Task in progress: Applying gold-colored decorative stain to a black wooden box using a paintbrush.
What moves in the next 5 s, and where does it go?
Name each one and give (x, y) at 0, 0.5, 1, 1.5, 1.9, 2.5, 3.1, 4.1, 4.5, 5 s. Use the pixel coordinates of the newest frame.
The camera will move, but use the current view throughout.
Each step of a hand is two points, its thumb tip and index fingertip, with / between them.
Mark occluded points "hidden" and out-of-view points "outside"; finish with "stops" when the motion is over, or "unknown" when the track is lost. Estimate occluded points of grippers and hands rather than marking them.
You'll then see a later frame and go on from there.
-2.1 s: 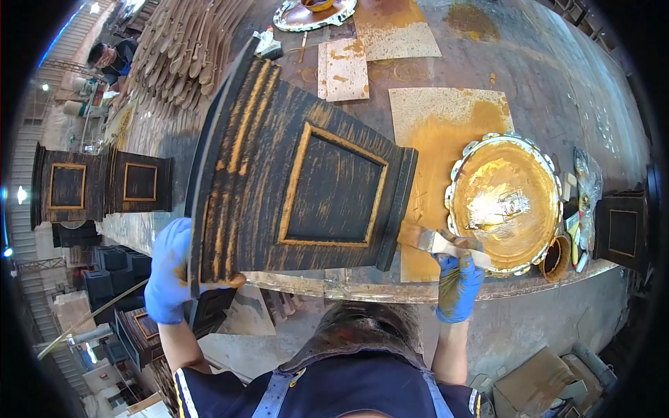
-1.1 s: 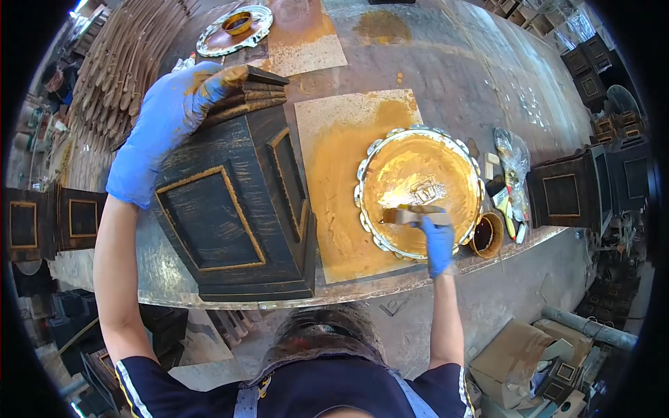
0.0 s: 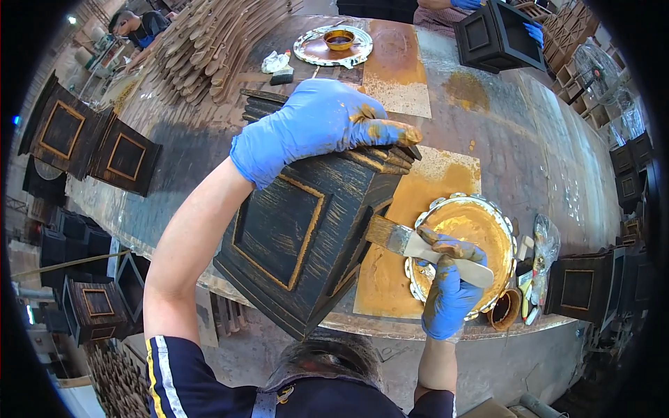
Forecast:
wooden-handled paintbrush: (423, 251) (424, 251) (418, 253) (411, 262) (407, 268) (397, 277) (389, 288) (384, 304) (384, 307) (411, 244)
left hand: (395, 140)/(380, 122) (394, 139)/(381, 119) (392, 134)/(378, 117) (393, 135)/(377, 117) (394, 132)/(378, 114) (391, 130)/(379, 111) (383, 122)/(371, 101) (377, 115)/(375, 98) (376, 112)/(374, 97) (372, 115)/(359, 98)
right hand: (444, 259)/(456, 246) (441, 258)/(450, 246) (434, 263)/(446, 253) (427, 269)/(436, 259) (424, 276)/(427, 268) (413, 285)/(419, 278) (404, 295)/(411, 287) (395, 312)/(397, 305) (393, 315)/(391, 307) (436, 255)/(440, 245)

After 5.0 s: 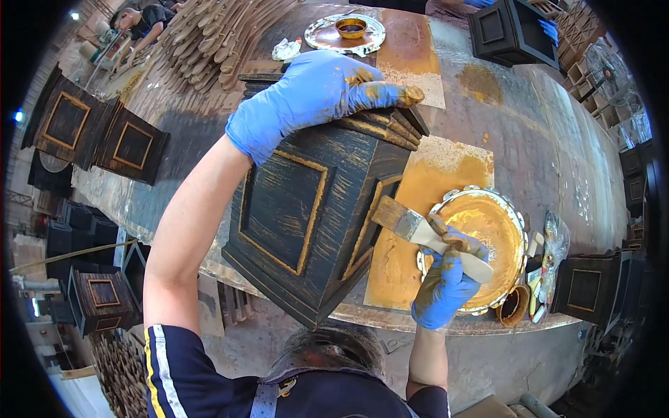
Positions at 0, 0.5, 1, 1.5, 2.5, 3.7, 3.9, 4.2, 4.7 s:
black wooden box with gold trim: (317, 199) (311, 197) (311, 198) (310, 200) (309, 200) (260, 206) (255, 208) (263, 207) (273, 187)
wooden-handled paintbrush: (429, 236) (394, 284) (390, 294) (394, 304) (474, 265) (541, 142) (541, 154) (536, 166) (537, 190)
left hand: (393, 102)/(378, 84) (381, 87)/(378, 81) (381, 89)/(374, 79) (377, 89)/(372, 75) (343, 80)/(334, 73) (192, 137)/(197, 125) (192, 131)/(197, 121) (194, 120)/(200, 113) (196, 91)/(200, 82)
right hand: (454, 248)/(458, 238) (413, 291)/(414, 285) (403, 299)/(405, 294) (404, 312)/(402, 309) (481, 269)/(488, 259) (553, 151)/(545, 140) (556, 163)/(549, 151) (552, 172)/(542, 161) (546, 196)/(540, 188)

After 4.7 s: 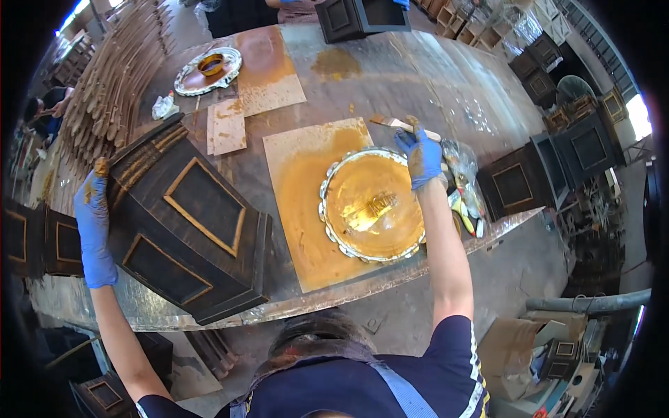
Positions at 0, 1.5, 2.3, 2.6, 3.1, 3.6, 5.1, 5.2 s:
black wooden box with gold trim: (180, 225) (181, 226) (176, 225) (179, 224) (178, 223) (174, 227) (150, 260) (150, 261)
wooden-handled paintbrush: (406, 126) (414, 141) (383, 189) (394, 191) (384, 207) (362, 218) (228, 193) (228, 194)
left hand: (100, 171)/(101, 163) (113, 169)/(116, 172) (106, 172)/(111, 177) (107, 171)/(111, 173) (108, 167)/(113, 173) (107, 166)/(110, 160) (109, 179)/(114, 183) (108, 179)/(113, 182)
right hand: (416, 127)/(408, 124) (425, 143)/(419, 139) (387, 185)/(384, 181) (404, 184)/(403, 180) (388, 200)/(387, 197) (364, 212)/(362, 212) (242, 177)/(234, 174) (239, 179)/(232, 176)

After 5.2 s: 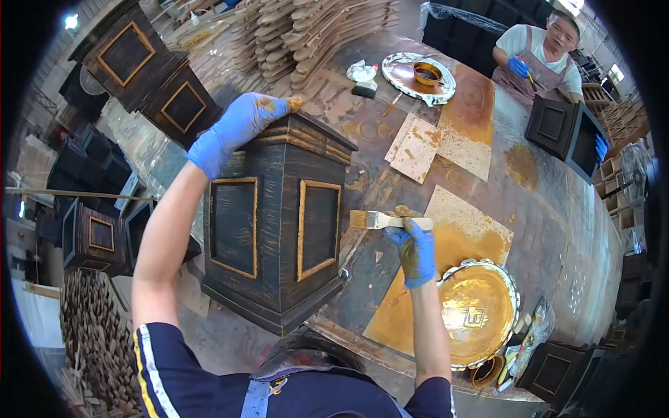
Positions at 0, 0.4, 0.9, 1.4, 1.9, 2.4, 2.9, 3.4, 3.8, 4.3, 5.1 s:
black wooden box with gold trim: (275, 219) (282, 215) stops
wooden-handled paintbrush: (390, 220) (384, 213) (382, 211) (386, 214) (380, 220) (384, 227) (375, 238) (379, 248) (372, 257) (381, 213) (376, 233)
left hand: (294, 108)/(293, 112) (301, 102)/(297, 110) (308, 104)/(301, 117) (306, 101)/(299, 116) (306, 101)/(298, 117) (301, 101)/(297, 112) (304, 97)/(300, 113) (306, 97)/(297, 113) (303, 96)/(292, 114) (301, 98)/(293, 116) (297, 98)/(292, 115)
right hand: (411, 220)/(405, 209) (402, 212)/(401, 204) (398, 210)/(398, 201) (401, 213)/(400, 205) (398, 219)/(397, 211) (397, 227)/(396, 219) (390, 237)/(392, 229) (390, 249)/(392, 241) (387, 258)/(389, 252) (396, 216)/(397, 208) (387, 228)/(388, 222)

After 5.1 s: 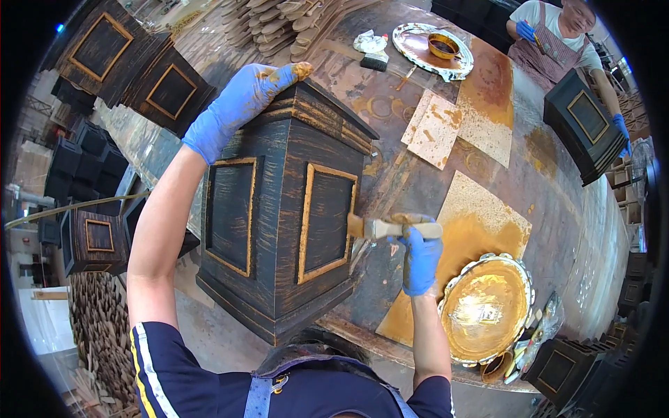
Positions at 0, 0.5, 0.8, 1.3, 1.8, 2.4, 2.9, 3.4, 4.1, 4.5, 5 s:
wooden-handled paintbrush: (393, 229) (391, 246) (393, 216) (395, 231) (394, 205) (397, 206) (405, 205) (404, 202) (393, 261) (390, 254) (388, 268)
left hand: (297, 73)/(292, 92) (301, 71)/(291, 94) (299, 71)/(290, 92) (296, 72)/(288, 95) (291, 72)/(287, 92) (290, 74)/(285, 95) (290, 76)/(286, 89) (294, 76)/(289, 93) (291, 75)/(289, 86) (281, 74)/(279, 93) (275, 73)/(279, 85)
right hand: (406, 223)/(406, 216) (406, 238)/(405, 230) (408, 219)/(407, 211) (407, 225)/(409, 215) (406, 214)/(407, 204) (414, 205)/(414, 194) (419, 204)/(420, 192) (420, 205)/(422, 193) (404, 266)/(405, 257) stops

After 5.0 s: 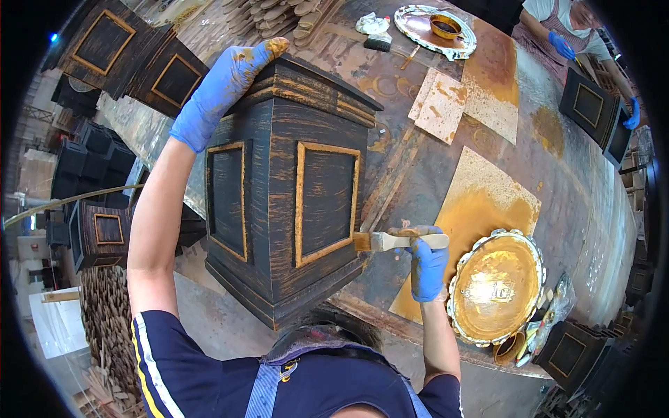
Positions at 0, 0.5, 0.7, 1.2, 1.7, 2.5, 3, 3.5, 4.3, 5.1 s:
black wooden box with gold trim: (282, 188) (287, 195) (290, 202) (319, 180) (385, 226) (340, 201) (309, 165) (354, 225) (358, 227) (357, 240)
wooden-handled paintbrush: (399, 241) (421, 247) (455, 268) (474, 309) (503, 320) (507, 351) (508, 354) (507, 356) (485, 313) (522, 311)
left hand: (280, 48)/(284, 62) (275, 54)/(280, 67) (243, 81)/(245, 83) (298, 264)/(254, 208) (356, 347)/(322, 273) (345, 137)/(339, 127) (207, 112)/(218, 95) (281, 306)/(260, 276) (297, 323)/(287, 300) (314, 333)/(306, 319)
right hand: (415, 235)/(414, 228) (443, 252)/(441, 239) (474, 274)/(474, 260) (487, 317)/(491, 306) (502, 323)/(506, 317) (508, 353)/(511, 350) (508, 354)/(510, 350) (506, 363)/(511, 359) (482, 320)/(481, 312) (525, 311)/(526, 306)

